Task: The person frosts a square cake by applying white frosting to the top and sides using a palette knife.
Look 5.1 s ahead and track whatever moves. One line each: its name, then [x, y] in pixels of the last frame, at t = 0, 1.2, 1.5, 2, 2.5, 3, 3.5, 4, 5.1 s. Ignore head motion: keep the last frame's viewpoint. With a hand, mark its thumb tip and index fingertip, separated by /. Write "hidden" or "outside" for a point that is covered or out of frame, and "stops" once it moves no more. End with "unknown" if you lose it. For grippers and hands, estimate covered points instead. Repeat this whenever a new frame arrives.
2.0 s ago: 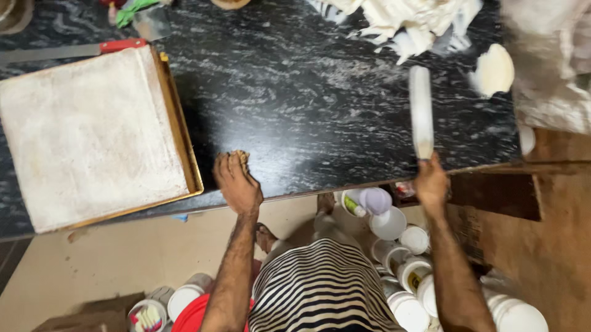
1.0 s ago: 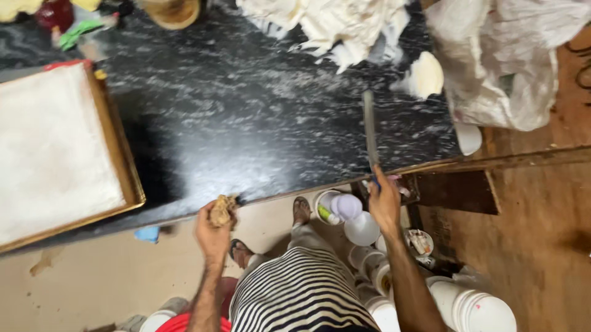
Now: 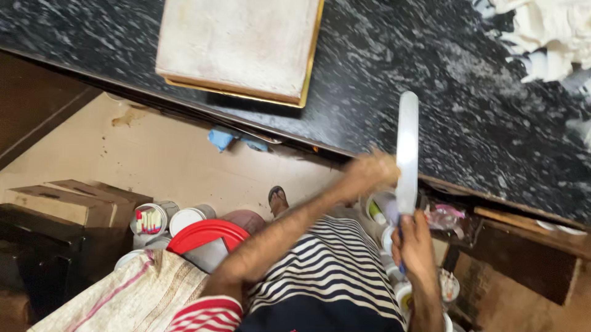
palette knife with blue handle: [406, 177] [455, 187] [396, 143] [328, 182] [541, 139] [513, 76] [443, 144] [498, 126] [483, 138]
small brown rag: [383, 166] [403, 43] [371, 153] [287, 126] [319, 96] [321, 97] [324, 92] stops
left hand: [391, 176]/[398, 166] [401, 53]/[413, 30] [371, 152]/[373, 148] [294, 121]/[296, 125] [319, 110]/[317, 90] [319, 109]/[321, 86] [323, 103]/[324, 82] [318, 106]/[319, 87] [321, 98]/[322, 82]
right hand: [404, 216]/[397, 216] [445, 217]/[452, 204] [389, 176]/[399, 163] [349, 212]/[343, 200] [537, 180]/[545, 173] [517, 95]/[526, 83] [447, 173]/[450, 157] [521, 188]/[524, 161] [482, 154]/[491, 136]

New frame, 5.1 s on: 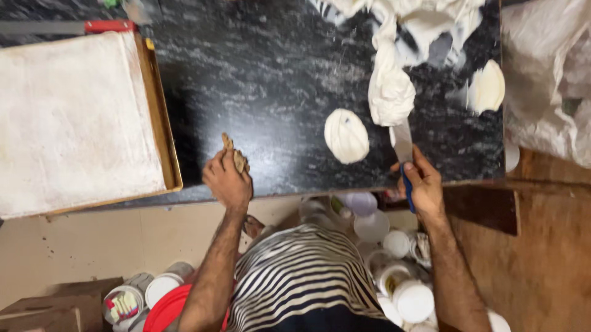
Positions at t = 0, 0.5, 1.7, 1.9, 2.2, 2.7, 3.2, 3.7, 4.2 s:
palette knife with blue handle: [402, 148] [409, 147] [410, 136] [389, 156] [395, 174] [391, 156] [323, 160] [390, 171] [369, 186]
square cake on gold board: [76, 124] [76, 124] [76, 124] [88, 141] [73, 150] [63, 138] stops
small brown rag: [235, 155] [238, 155] [182, 185] hidden hidden hidden hidden hidden hidden
left hand: [240, 161]/[232, 148] [241, 164]/[233, 149] [173, 190]/[161, 185] [148, 189]/[121, 196] [168, 167]/[146, 162] [164, 166]/[139, 160] [160, 169]/[133, 163] [161, 170]/[133, 164] [154, 175]/[125, 168]
right hand: [405, 164]/[409, 142] [433, 202]/[436, 182] [420, 167]/[422, 141] [396, 191]/[394, 169] [397, 203]/[392, 178] [387, 202]/[392, 177] [342, 190]/[337, 159] [398, 185]/[397, 181] [380, 210]/[368, 187]

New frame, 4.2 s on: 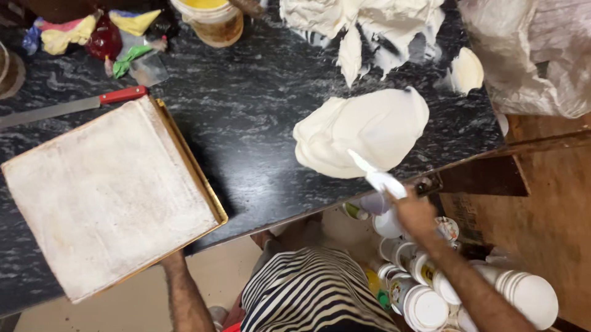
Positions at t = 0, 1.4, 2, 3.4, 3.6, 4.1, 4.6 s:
palette knife with blue handle: [382, 181] [360, 169] [427, 143] [322, 161] [389, 170] [376, 137] [416, 163]
left hand: [173, 219]/[142, 220] [158, 249]/[128, 250] [228, 244]/[205, 232] [236, 242]/[222, 223] [236, 240]/[224, 226] [238, 240]/[223, 224] [230, 239]/[210, 217]
right hand: [398, 201]/[382, 182] [372, 201]/[367, 179] [426, 166]/[423, 154] [341, 183]/[343, 175] [395, 196]/[384, 173] [368, 166]/[371, 154] [431, 199]/[424, 179]

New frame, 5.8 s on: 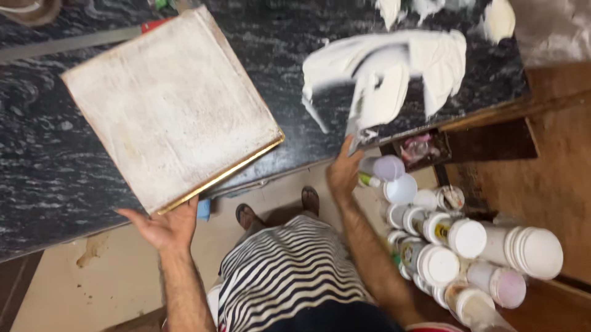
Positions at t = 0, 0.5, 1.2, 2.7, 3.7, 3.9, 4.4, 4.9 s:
palette knife with blue handle: [354, 124] [351, 167] [377, 158] [434, 99] [320, 123] [306, 102] [311, 100] [348, 85]
square cake on gold board: [174, 111] [186, 110] [184, 103] [170, 105] [199, 101] [186, 108] stops
left hand: [116, 212]/[151, 172] [127, 197]/[143, 156] [148, 184]/[155, 157] [133, 188]/[147, 162] [173, 172]/[180, 152] [171, 177]/[176, 155] [174, 175]/[179, 152] [255, 184]/[229, 160]
right hand: [338, 162]/[352, 136] [364, 174]/[357, 177] [384, 180]/[385, 159] [434, 130]/[442, 113] [354, 159]/[347, 138] [341, 137]/[330, 119] [344, 136]/[333, 116] [373, 125]/[368, 103]

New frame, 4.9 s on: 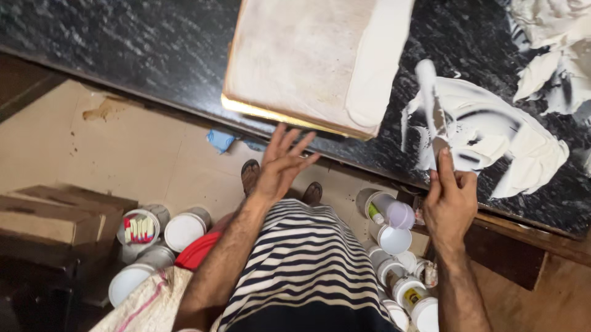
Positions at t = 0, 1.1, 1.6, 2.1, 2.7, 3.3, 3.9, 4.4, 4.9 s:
palette knife with blue handle: [437, 124] [445, 192] [454, 184] [422, 137] [428, 115] [439, 132] [474, 184] [443, 151] [381, 133]
square cake on gold board: [317, 51] [295, 49] [276, 46] [329, 54] [322, 51] [327, 54] [288, 45] [322, 63] [321, 55]
left hand: [296, 159]/[282, 122] [305, 179]/[299, 130] [287, 166]/[282, 135] [243, 107]/[262, 89] [243, 107]/[260, 85] [255, 119]/[265, 93] [198, 132]/[229, 94] [237, 118]/[253, 93] [245, 112]/[255, 88]
right hand: [434, 172]/[445, 151] [437, 219]/[443, 206] [451, 208]/[455, 196] [434, 183]/[438, 161] [427, 160]/[428, 136] [438, 167]/[445, 146] [466, 204]/[473, 194] [445, 188]/[449, 167] [398, 175]/[397, 154]

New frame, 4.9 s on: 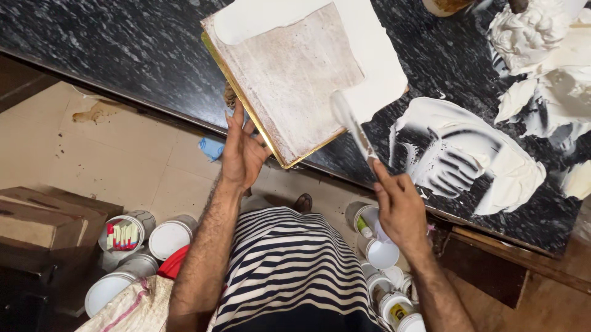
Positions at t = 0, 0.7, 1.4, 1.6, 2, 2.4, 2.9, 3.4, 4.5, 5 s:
palette knife with blue handle: [362, 143] [437, 136] [446, 170] [418, 180] [387, 137] [389, 156] [389, 142] [470, 207] [377, 189] [403, 178]
square cake on gold board: [303, 66] [298, 60] [285, 55] [299, 57] [323, 66] [316, 70] [310, 72] [285, 64] [266, 76] [247, 66]
left hand: [227, 118]/[240, 96] [224, 115]/[240, 95] [222, 111]/[229, 89] [239, 118]/[241, 94] [276, 144]/[258, 97] [289, 157]/[271, 117] [316, 184]/[315, 139] [304, 184]/[300, 139] [306, 182]/[298, 162] [298, 179]/[291, 161]
right hand: [378, 184]/[378, 163] [421, 181]/[431, 159] [451, 188]/[457, 176] [424, 193]/[423, 177] [393, 174]/[396, 152] [398, 184]/[396, 166] [394, 184]/[397, 160] [460, 225]/[478, 210] [379, 203]/[382, 191] [382, 204]/[398, 186]

